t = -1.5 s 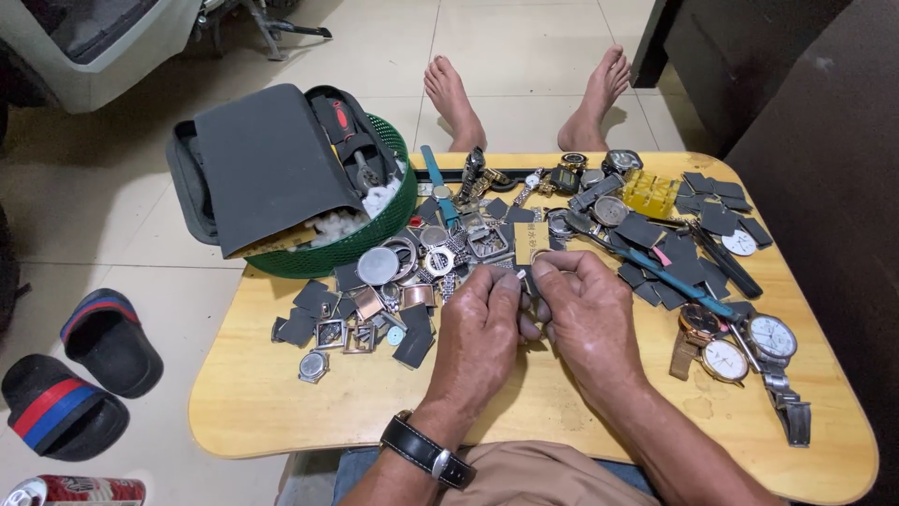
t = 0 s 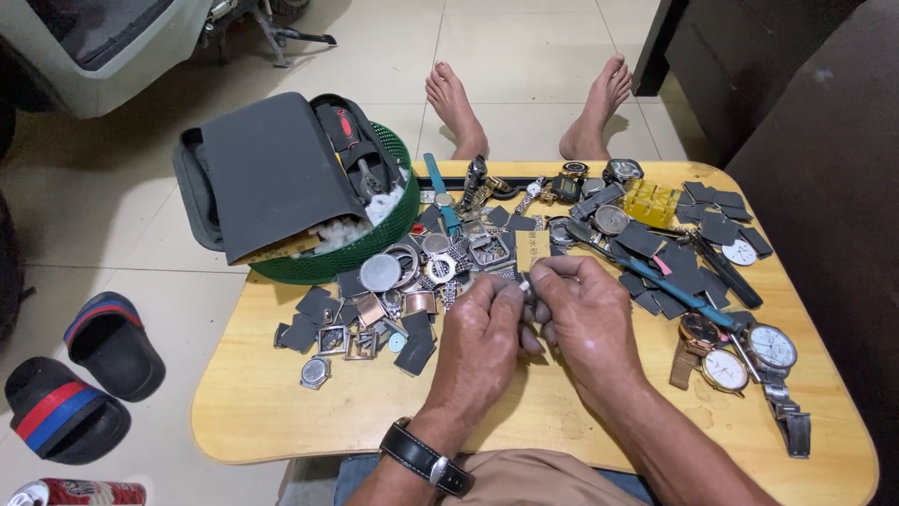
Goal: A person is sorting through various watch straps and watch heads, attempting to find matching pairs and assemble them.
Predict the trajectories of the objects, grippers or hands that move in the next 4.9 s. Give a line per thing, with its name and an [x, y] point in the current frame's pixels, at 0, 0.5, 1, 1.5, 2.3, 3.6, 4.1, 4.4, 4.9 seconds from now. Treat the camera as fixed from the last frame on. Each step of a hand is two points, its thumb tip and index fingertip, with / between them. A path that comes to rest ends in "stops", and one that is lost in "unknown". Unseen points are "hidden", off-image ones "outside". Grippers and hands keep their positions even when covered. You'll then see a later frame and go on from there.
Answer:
small silver metal watch part: [524, 287] [518, 284] [527, 289] [535, 294] [529, 287] [534, 293] [540, 295] stops
small folded dark sandpaper piece: [531, 291] [526, 295] [532, 294] [536, 285] [536, 293] [538, 290] [544, 298] [545, 303] [545, 294]
left hand: [508, 288]/[532, 304] [514, 290]/[528, 304] [521, 293]/[533, 309] [528, 301]/[543, 303] [523, 295]/[541, 299] [529, 301]/[542, 310] [534, 305]/[544, 312] stops

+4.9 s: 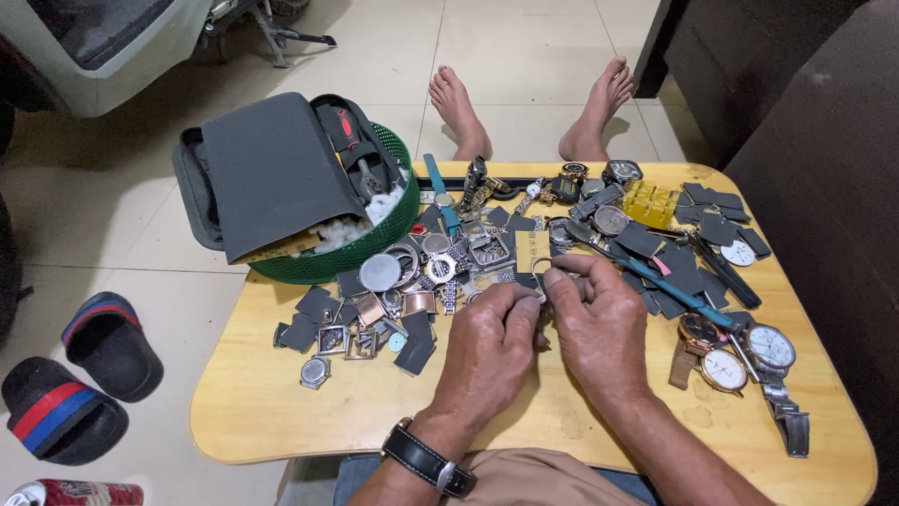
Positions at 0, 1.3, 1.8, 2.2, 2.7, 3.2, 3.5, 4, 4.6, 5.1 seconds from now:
left hand: [534, 307]/[546, 313] [520, 296]/[540, 312] [513, 293]/[536, 302] [534, 304]/[546, 315] [533, 305]/[545, 319] [527, 300]/[539, 313] [529, 287]/[536, 300] [527, 300]/[544, 307] [521, 298]/[541, 306] [536, 309]/[541, 317]
right hand: [554, 281]/[555, 265] [548, 280]/[547, 268] [548, 282]/[546, 270] [548, 280]/[548, 267] [547, 282]/[545, 268] [543, 287]/[540, 279] [560, 269]/[560, 259] [556, 270]/[553, 262] stops

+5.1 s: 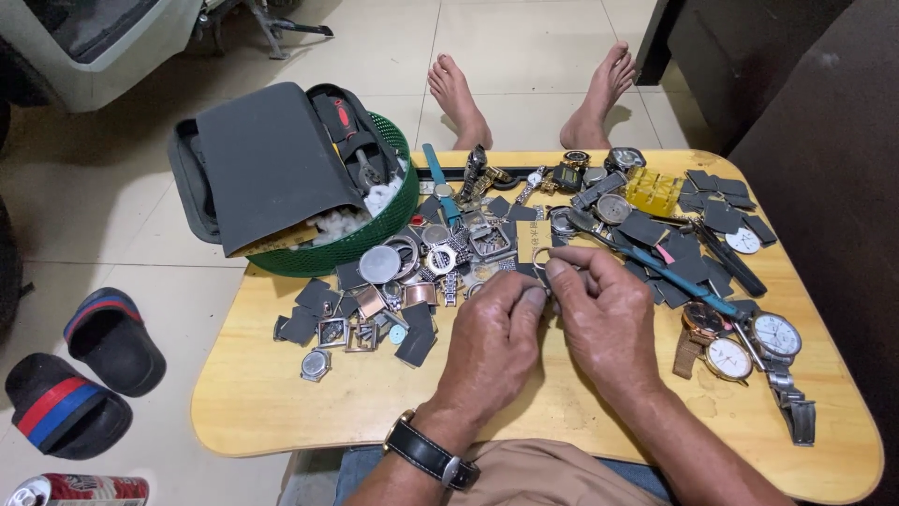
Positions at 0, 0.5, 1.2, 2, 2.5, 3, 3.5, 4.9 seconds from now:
left hand: [538, 299]/[543, 307] [532, 294]/[542, 301] [531, 293]/[541, 305] [525, 289]/[543, 299] [518, 284]/[538, 293] [537, 294]/[548, 306] [538, 299]/[539, 315] [523, 289]/[543, 297]
right hand: [552, 273]/[550, 256] [547, 277]/[545, 256] [549, 280]/[545, 263] [553, 272]/[547, 263] [552, 276]/[545, 266] [570, 260]/[565, 249] [553, 275]/[551, 260] [552, 268]/[541, 261]

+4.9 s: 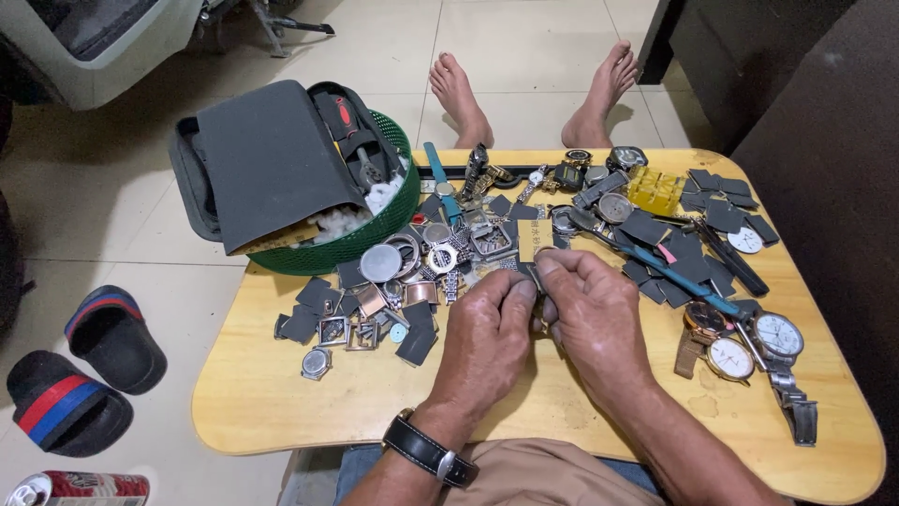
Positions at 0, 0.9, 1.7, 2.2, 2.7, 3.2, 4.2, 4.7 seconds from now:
small silver metal watch part: [537, 291] [533, 288] [531, 286] [529, 284] [536, 289] [539, 289] [522, 280] [530, 285]

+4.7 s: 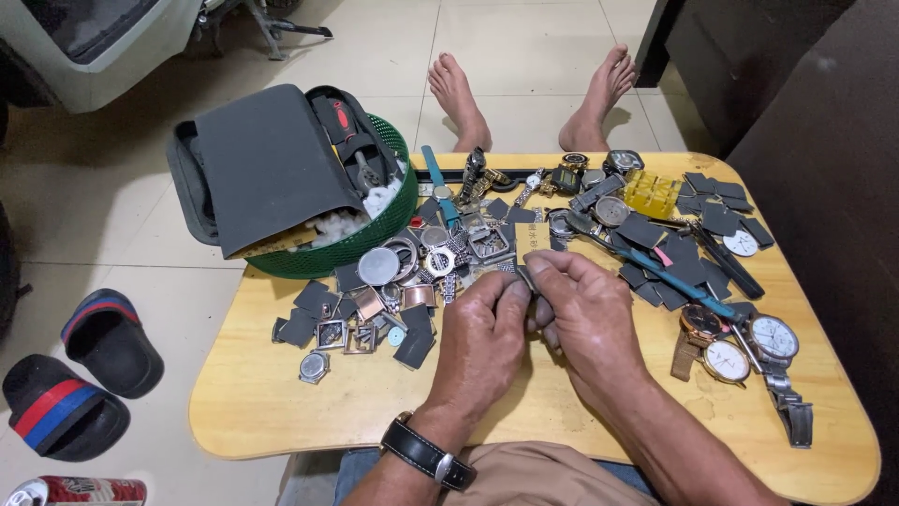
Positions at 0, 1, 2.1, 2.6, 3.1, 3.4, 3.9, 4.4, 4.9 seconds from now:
small folded dark sandpaper piece: [525, 278] [551, 267] [531, 281] [532, 282] [533, 285] [533, 285] [531, 283] [545, 277] [536, 286]
right hand: [537, 265]/[531, 257] [566, 245]/[558, 238] [544, 268]/[540, 259] [536, 271]/[534, 262] [539, 278]/[541, 259] [538, 283]/[537, 263] [543, 274]/[543, 256] [554, 265]/[557, 248] [542, 279]/[545, 259]

